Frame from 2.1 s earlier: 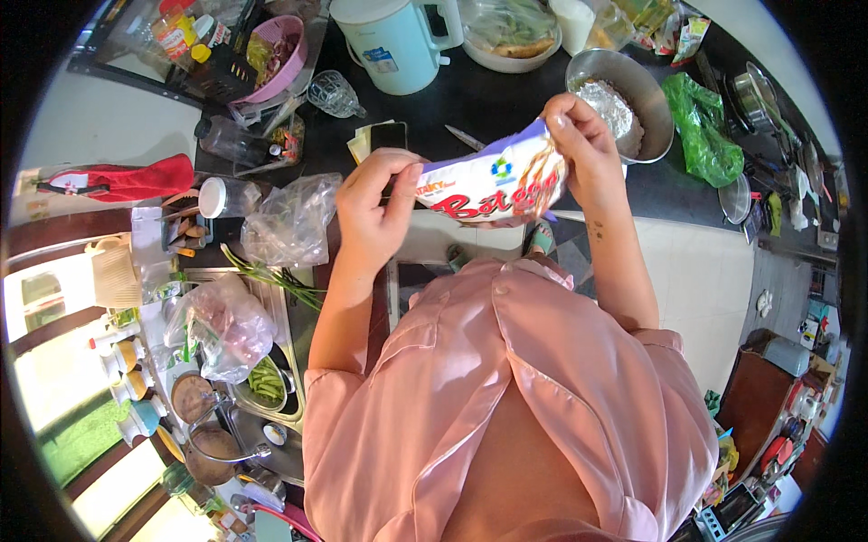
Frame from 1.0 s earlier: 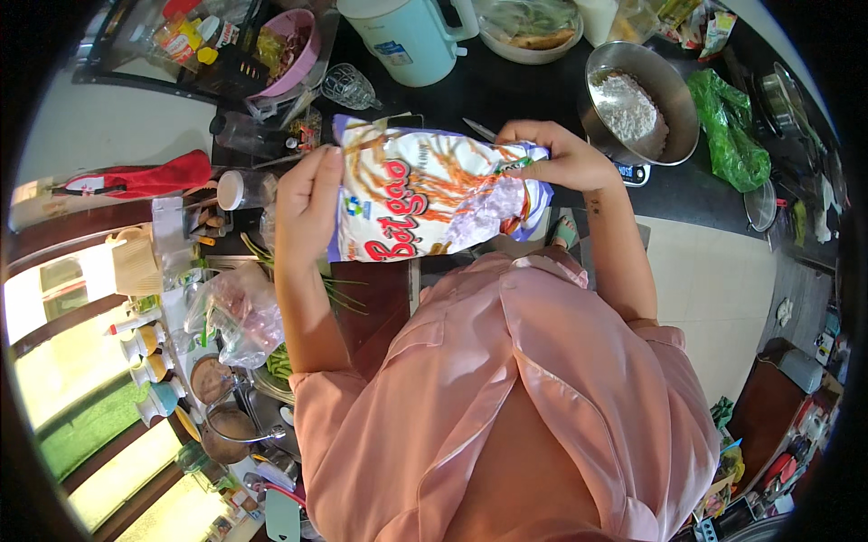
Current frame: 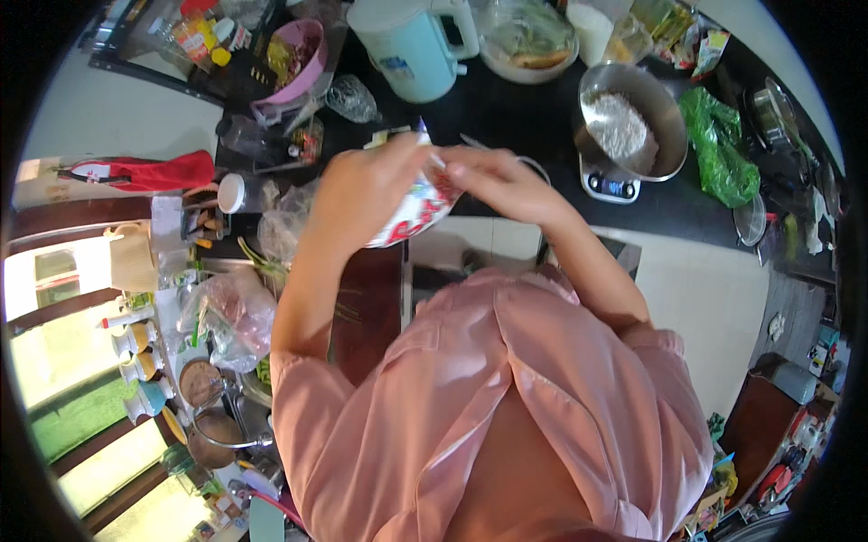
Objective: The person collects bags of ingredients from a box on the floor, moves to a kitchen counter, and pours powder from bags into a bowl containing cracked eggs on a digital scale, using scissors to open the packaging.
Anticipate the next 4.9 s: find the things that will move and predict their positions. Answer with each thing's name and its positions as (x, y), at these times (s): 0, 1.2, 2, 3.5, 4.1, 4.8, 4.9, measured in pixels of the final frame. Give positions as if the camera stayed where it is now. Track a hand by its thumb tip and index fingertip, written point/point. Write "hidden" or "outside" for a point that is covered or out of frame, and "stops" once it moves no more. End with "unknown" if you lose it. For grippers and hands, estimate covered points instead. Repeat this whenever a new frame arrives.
purple and white rice flour bag: (420, 201) (478, 118) (448, 158) (408, 188) (418, 172) stops
left hand: (429, 162)/(406, 170) (449, 192)/(477, 183) (374, 139)/(382, 133) (336, 142)/(349, 139) (348, 131)/(361, 128) (345, 140)/(357, 135) (347, 141)/(359, 137)
right hand: (458, 160)/(436, 158) (534, 51)/(531, 54) (499, 113)/(495, 113) (448, 170)/(456, 160) (488, 152)/(489, 156) (479, 165)/(497, 170) (480, 169)/(475, 167)

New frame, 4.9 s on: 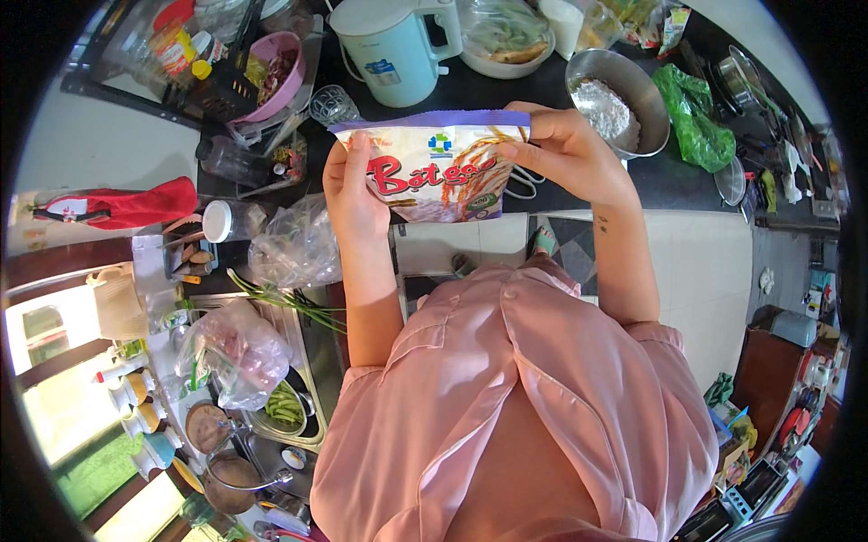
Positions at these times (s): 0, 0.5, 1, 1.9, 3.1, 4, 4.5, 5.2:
purple and white rice flour bag: (438, 165) (455, 166) (454, 164) (425, 92) (432, 78) stops
green and white starch bag: hidden hidden hidden hidden outside outside (709, 91) (677, 118)
left hand: (353, 140)/(365, 134) (372, 130)/(386, 129) (377, 139)/(387, 134) (357, 83)/(365, 80) outside unknown
right hand: (501, 155)/(494, 154) (506, 149)/(508, 150) (511, 139)/(501, 141) (476, 51)/(466, 59) (482, 90)/(480, 89) (568, 148)/(555, 144) (699, 172)/(678, 132) (697, 150)/(705, 147)

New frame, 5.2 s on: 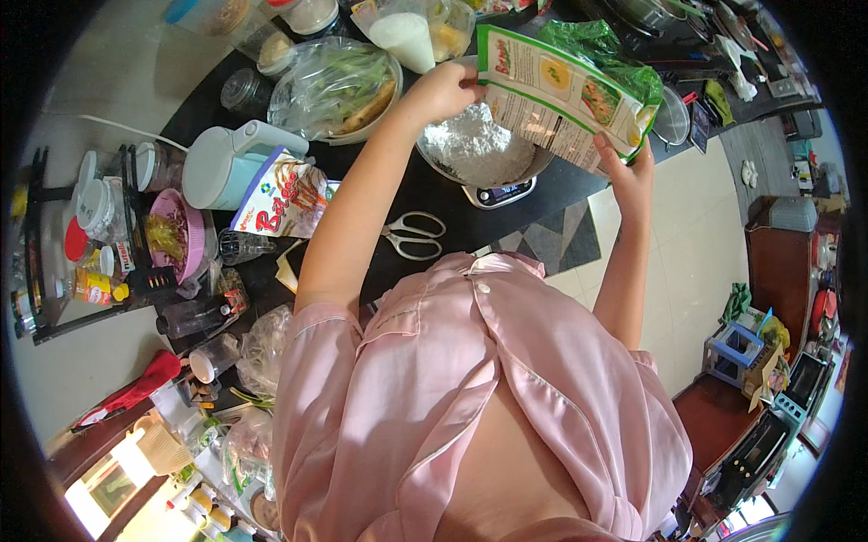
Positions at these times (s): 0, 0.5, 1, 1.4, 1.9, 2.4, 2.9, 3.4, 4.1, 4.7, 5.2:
green and white starch bag: (564, 102) (554, 98) (553, 94) (542, 96) (548, 92) (553, 91) (563, 91) (557, 93) (575, 91) (555, 98) (557, 92)

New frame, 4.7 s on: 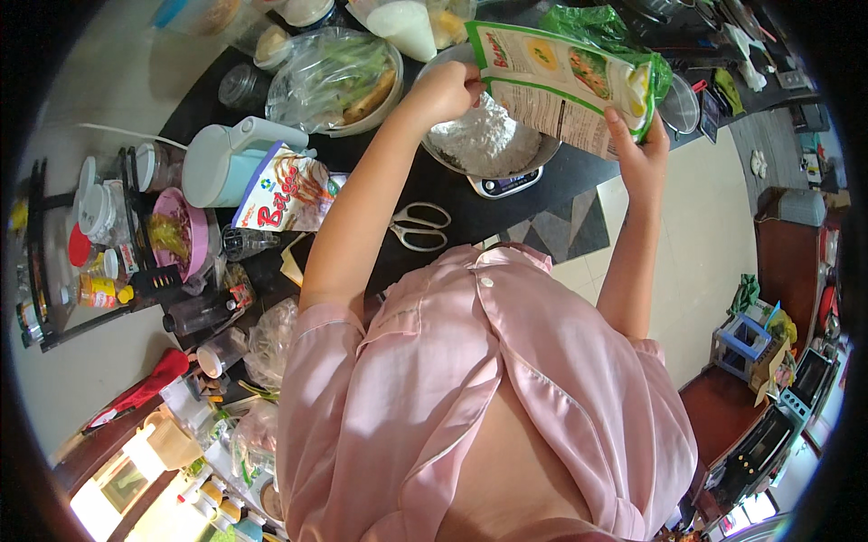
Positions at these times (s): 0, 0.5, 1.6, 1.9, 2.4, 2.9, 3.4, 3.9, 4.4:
green and white starch bag: (562, 85) (563, 79) (572, 69) (583, 74) (575, 69) (548, 40) outside (162, 86) (216, 115)
left hand: (482, 86)/(481, 88) (480, 81)/(480, 82) (484, 69)/(483, 71) (493, 59)/(489, 62) (504, 32)/(495, 28) outside outside (125, 54)/(130, 63) (185, 100)/(187, 108)
right hand: (612, 109)/(624, 94) (610, 100)/(620, 88) (632, 100)/(634, 92) (647, 105)/(633, 98) (634, 108)/(610, 100) (590, 79)/(541, 78) (538, 61)/(482, 64) (582, 91)/(538, 77) (545, 120)/(516, 113)

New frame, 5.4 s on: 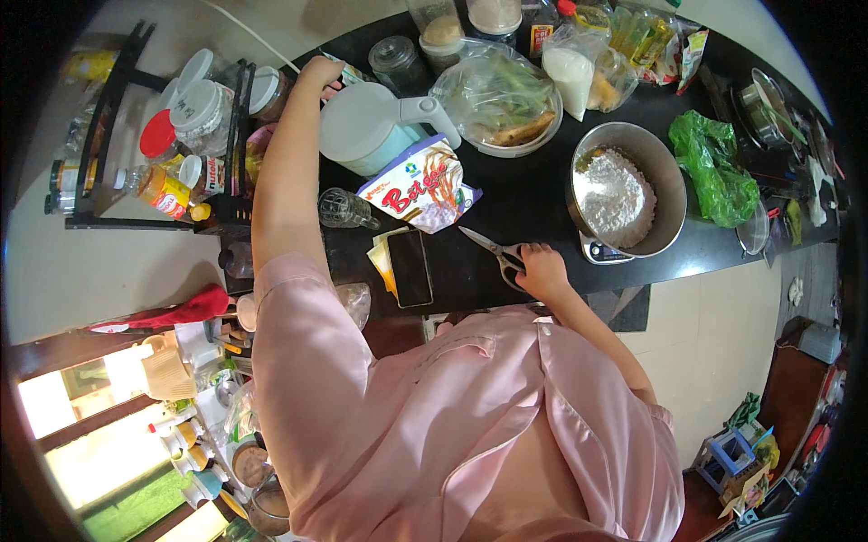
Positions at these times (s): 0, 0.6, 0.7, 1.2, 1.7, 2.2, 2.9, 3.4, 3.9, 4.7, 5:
purple and white rice flour bag: (422, 186) (422, 186) (422, 186) (423, 213) (358, 376) (291, 467) (294, 449) (289, 446) (293, 442) (307, 459) (277, 485)
gray-handled scissors: (500, 253) (514, 256) (519, 246) (518, 156) (306, 367) (239, 468) (280, 440) (278, 435) (276, 433) (274, 426) (338, 354)
left hand: (346, 60)/(336, 74) (310, 131)/(310, 133) (338, 177)/(334, 177) (350, 239)/(359, 236) (301, 400)/(303, 381) (283, 489)/(281, 473) (281, 464)/(280, 456) (277, 461)/(276, 454) (280, 456)/(280, 447) (286, 470)/(288, 456) (270, 485)/(268, 469)
right hand: (523, 273)/(526, 255) (515, 275)/(529, 265) (510, 272)/(520, 266) (486, 197)/(486, 174) (327, 395)/(331, 384) (249, 482)/(259, 473) (283, 454)/(296, 434) (281, 447)/(297, 427) (277, 445)/(299, 423) (283, 437)/(292, 416) (347, 370)/(359, 352)

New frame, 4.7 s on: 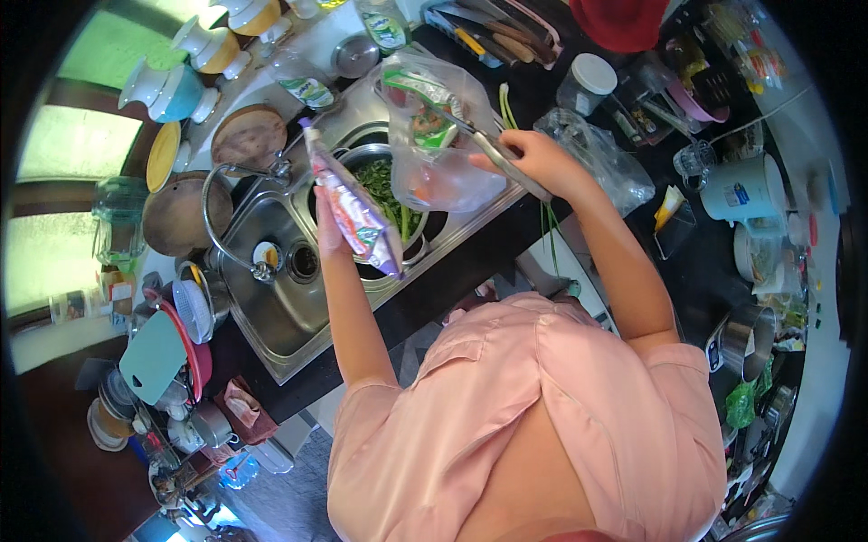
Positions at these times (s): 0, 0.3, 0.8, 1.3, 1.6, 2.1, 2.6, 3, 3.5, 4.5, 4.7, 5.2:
purple and white rice flour bag: (355, 207) (324, 191) (596, 192) (760, 294) (775, 341) (762, 376) (760, 376) (764, 374) (767, 369) stops
gray-handled scissors: (483, 141) (625, 201) (692, 290) (727, 316) (751, 336) stops
left hand: (318, 189)/(343, 179) (331, 179)/(357, 158) (606, 180)/(624, 192) (774, 308)/(765, 314) (790, 338)/(785, 345) (785, 341)/(782, 340) (759, 333)/(762, 328) (755, 332)/(758, 327) (756, 331)/(761, 326) stops
right hand: (477, 164)/(510, 164) (616, 217)/(637, 222) (684, 301)/(688, 306) (750, 340)/(737, 330) (768, 375)/(769, 353) (750, 405)/(747, 398) (764, 401)/(767, 398) (775, 395)/(777, 393) (781, 387)/(783, 384) stops

